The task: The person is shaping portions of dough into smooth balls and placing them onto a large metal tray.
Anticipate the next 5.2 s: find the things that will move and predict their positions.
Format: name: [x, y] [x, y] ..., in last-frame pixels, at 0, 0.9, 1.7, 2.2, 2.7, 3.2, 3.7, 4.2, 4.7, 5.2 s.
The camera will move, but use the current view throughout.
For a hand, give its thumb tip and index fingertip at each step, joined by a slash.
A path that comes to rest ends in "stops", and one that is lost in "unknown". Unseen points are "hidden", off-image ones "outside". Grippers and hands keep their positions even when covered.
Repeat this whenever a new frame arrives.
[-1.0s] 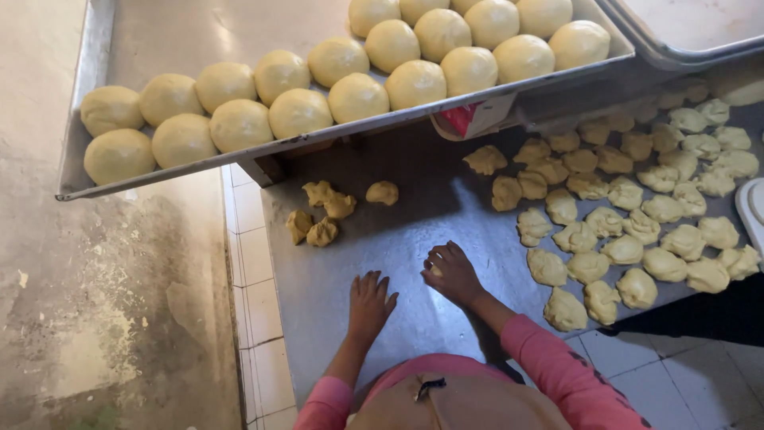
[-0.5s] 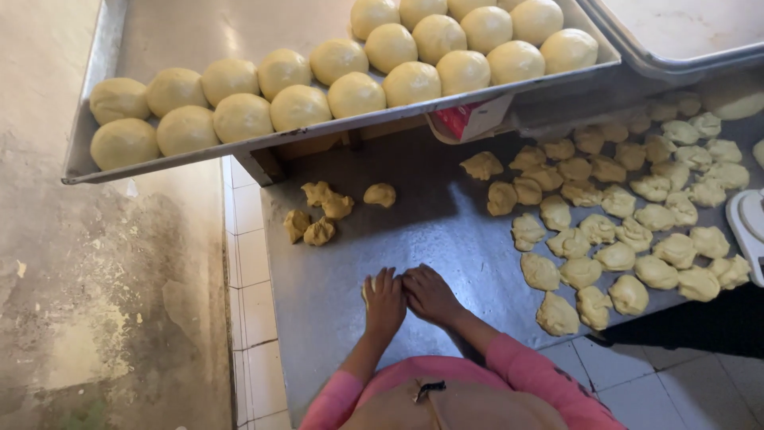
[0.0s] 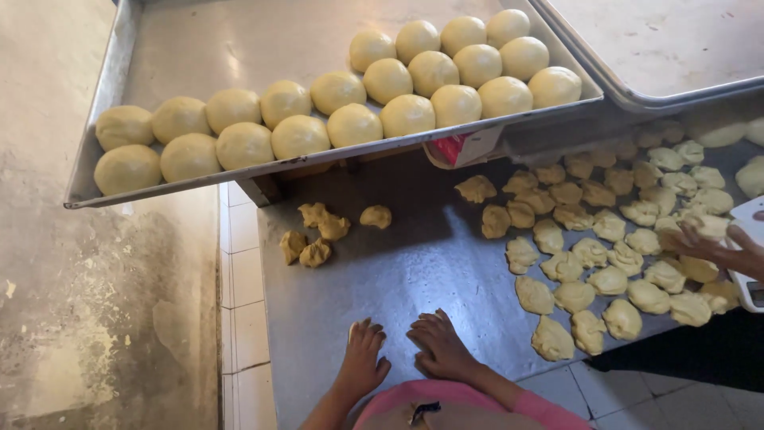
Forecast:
small pale yellow dough ball: [362, 334] [362, 310] [367, 323] [371, 332] [356, 347] [347, 294] [374, 302] [365, 327] [353, 286] [371, 306]
small pale yellow dough ball: hidden hidden [435, 291] [442, 305] [449, 321] [433, 273] [435, 289] [436, 307] [438, 264] [440, 281]
left hand: [384, 357]/[386, 333] [392, 305]/[387, 290] [381, 305]/[367, 289] [404, 331]/[402, 317] [370, 361]/[368, 336] [367, 294]/[352, 284] [395, 300]/[393, 287] [386, 342]/[386, 326] [372, 286]/[359, 275] [397, 298]/[395, 292]
right hand: [420, 353]/[410, 333] [398, 298]/[399, 283] [414, 301]/[424, 282] [414, 325]/[411, 311] [442, 342]/[437, 319] [417, 279]/[422, 271] [404, 295]/[405, 283] [422, 335]/[420, 314] [425, 264]/[431, 253] [399, 297]/[400, 288]

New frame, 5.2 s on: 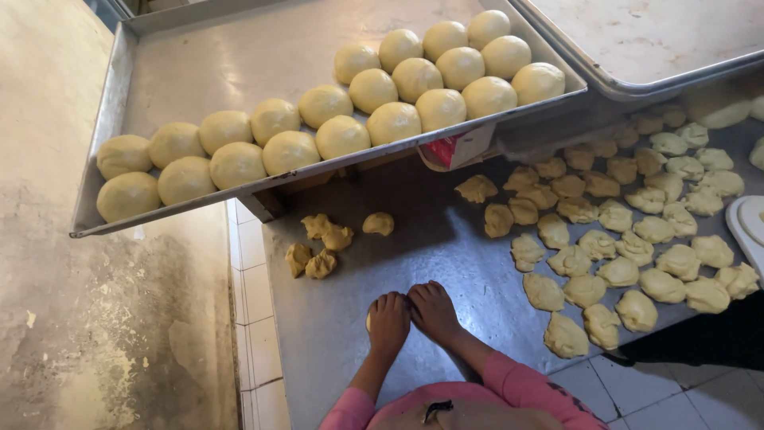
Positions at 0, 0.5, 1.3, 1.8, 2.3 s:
small pale yellow dough ball: [380, 319] [365, 331] [379, 342] [366, 325] [375, 321]
small pale yellow dough ball: [446, 289] [450, 307] [441, 328] [446, 302] hidden
left hand: [405, 309]/[403, 303] [379, 346]/[377, 328] [394, 359]/[395, 341] [384, 325]/[374, 314] [403, 307]/[400, 293]
right hand: [406, 307]/[407, 299] [445, 323]/[440, 304] [437, 357]/[427, 341] [435, 310]/[439, 296] [404, 309]/[404, 300]

